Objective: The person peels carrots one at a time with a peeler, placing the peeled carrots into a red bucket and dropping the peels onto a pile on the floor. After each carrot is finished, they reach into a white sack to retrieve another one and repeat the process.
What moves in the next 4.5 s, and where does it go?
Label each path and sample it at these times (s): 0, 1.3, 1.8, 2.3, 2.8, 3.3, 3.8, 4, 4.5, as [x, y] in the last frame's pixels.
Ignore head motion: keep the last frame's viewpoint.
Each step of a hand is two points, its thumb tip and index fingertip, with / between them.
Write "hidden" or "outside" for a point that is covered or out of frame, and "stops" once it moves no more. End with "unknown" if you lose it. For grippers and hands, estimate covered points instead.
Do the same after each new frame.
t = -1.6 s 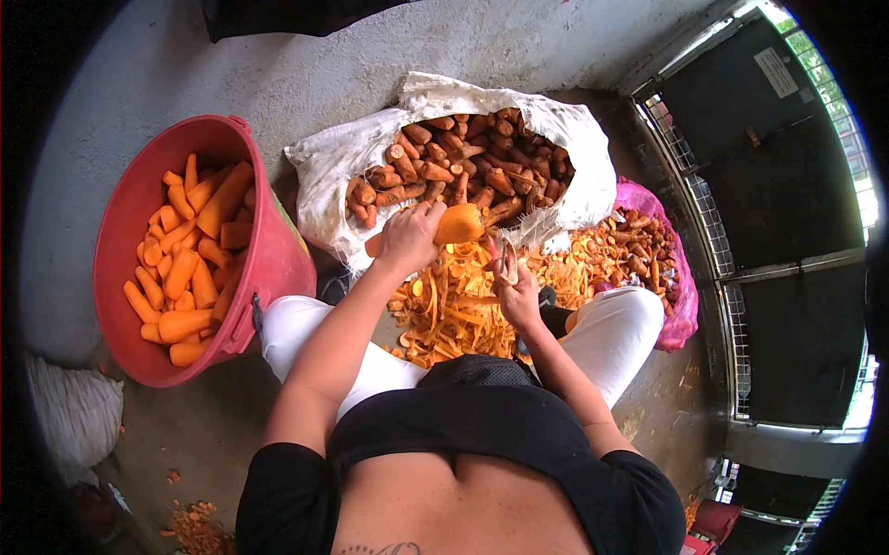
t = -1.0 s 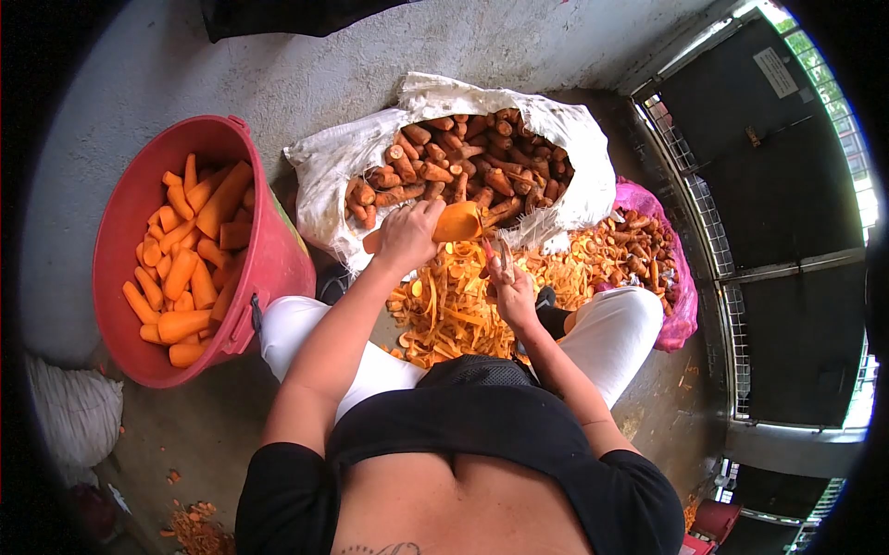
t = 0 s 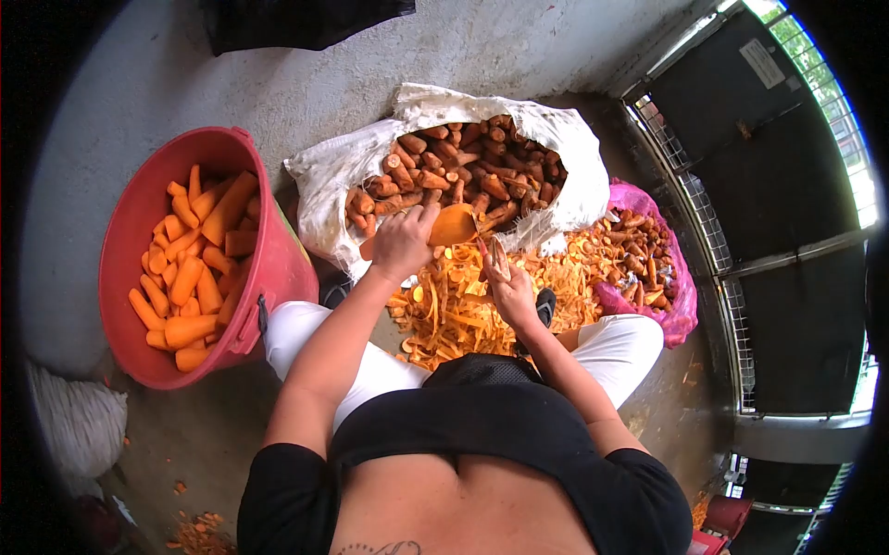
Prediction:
large peeled carrot: [438, 228] [435, 236] [437, 239] [440, 246] [443, 251] [446, 258] [462, 288] [459, 263] [455, 238]
red-handled knife: [482, 246] [479, 244] [478, 245] [482, 246] [487, 251] [491, 253] [499, 261] [523, 276] [527, 266]
loop-handled peeler: [500, 259] [495, 256] [494, 254] [499, 256] [505, 260] [508, 262] [508, 258] [533, 268] [537, 258]
left hand: [437, 242]/[432, 207] [425, 243]/[430, 216] [433, 251]/[430, 226] [445, 267]/[443, 233] [448, 272]/[450, 247] [446, 282]/[457, 269] [448, 319]/[478, 296] [472, 293]/[478, 260] [440, 245]/[450, 218]
right hand: [488, 259]/[484, 281] [484, 261]/[481, 276] [483, 262]/[485, 275] [488, 265]/[490, 271] [494, 264]/[499, 276] [498, 267]/[504, 280] [504, 263]/[502, 273] [531, 267]/[529, 259] [528, 258]/[518, 261]

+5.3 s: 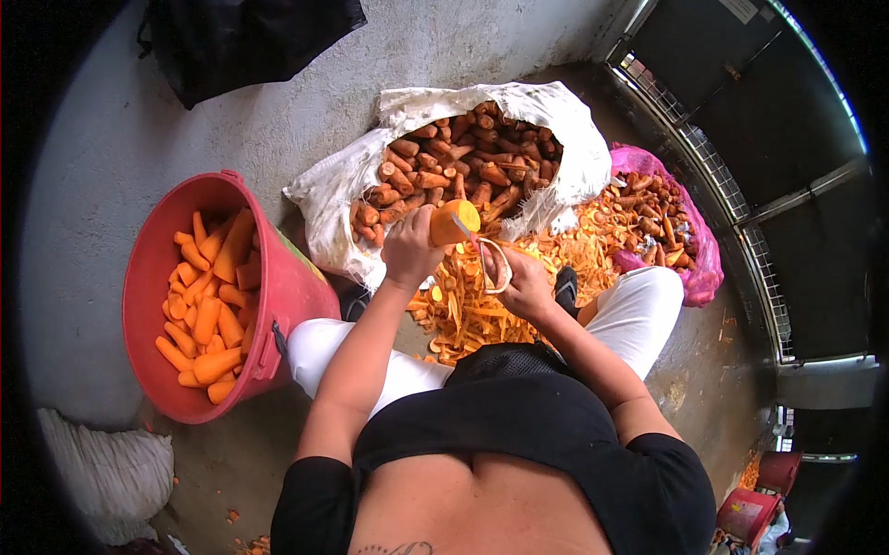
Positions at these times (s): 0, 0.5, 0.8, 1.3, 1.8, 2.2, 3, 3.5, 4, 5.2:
large peeled carrot: [442, 228] [440, 229] [440, 227] [442, 229] [444, 230] [447, 235] [451, 261] [443, 235] [425, 229] [436, 233]
red-handled knife: [475, 244] [481, 239] [474, 250] [474, 246] [482, 240] [484, 243] [498, 249] [532, 269] [518, 268] [508, 268]
loop-handled peeler: [495, 265] [499, 256] [493, 273] [494, 267] [501, 258] [501, 257] [515, 257] [535, 250] [523, 251] [477, 255]
left hand: [443, 233]/[431, 207] [434, 228]/[428, 211] [444, 233]/[429, 208] [447, 233]/[432, 215] [443, 234]/[433, 216] [450, 253]/[444, 224] [452, 293]/[465, 278] [448, 257]/[436, 216] [420, 243]/[412, 217] [399, 209]/[432, 204]
right hand: [487, 258]/[484, 250] [488, 252]/[487, 248] [486, 267]/[483, 252] [486, 263]/[484, 250] [491, 256]/[492, 252] [493, 256]/[496, 254] [507, 262]/[504, 257] [527, 253]/[520, 262] [516, 255]/[513, 258] [458, 266]/[460, 241]

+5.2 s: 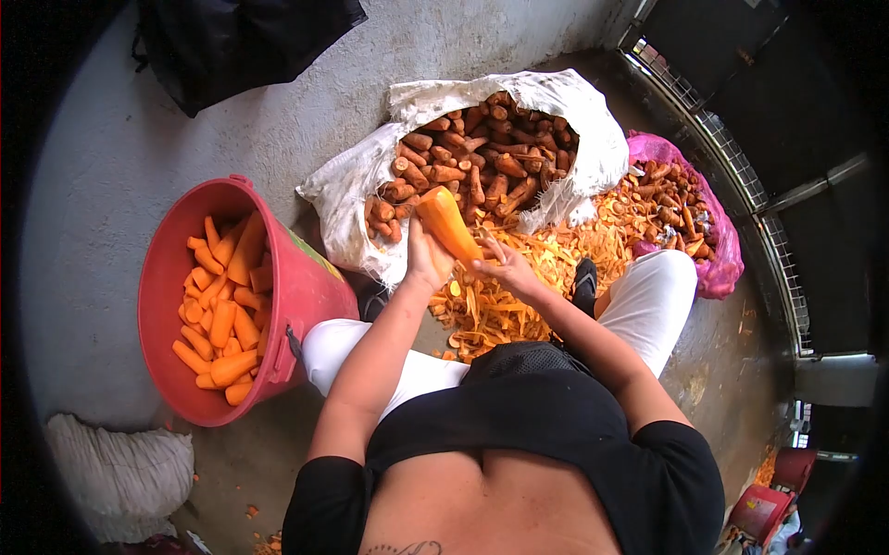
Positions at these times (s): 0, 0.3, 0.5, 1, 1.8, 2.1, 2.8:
large peeled carrot: [450, 230] [464, 233] [481, 247] [468, 224] [487, 254] stops
loop-handled peeler: [493, 251] [519, 212] [513, 205] [518, 225] [517, 204] [538, 201] [529, 201]
left hand: [412, 206]/[446, 201] [420, 207]/[461, 203] [468, 227]/[502, 237] [458, 218]/[474, 222] [478, 241]/[494, 250] [471, 234]/[495, 240] [472, 240]/[496, 248]
right hand: [474, 263]/[476, 236] [509, 242]/[502, 218] [518, 221]/[508, 189] [520, 208]/[530, 231] [519, 189]/[529, 204] [544, 180]/[547, 200] [540, 181]/[548, 198]

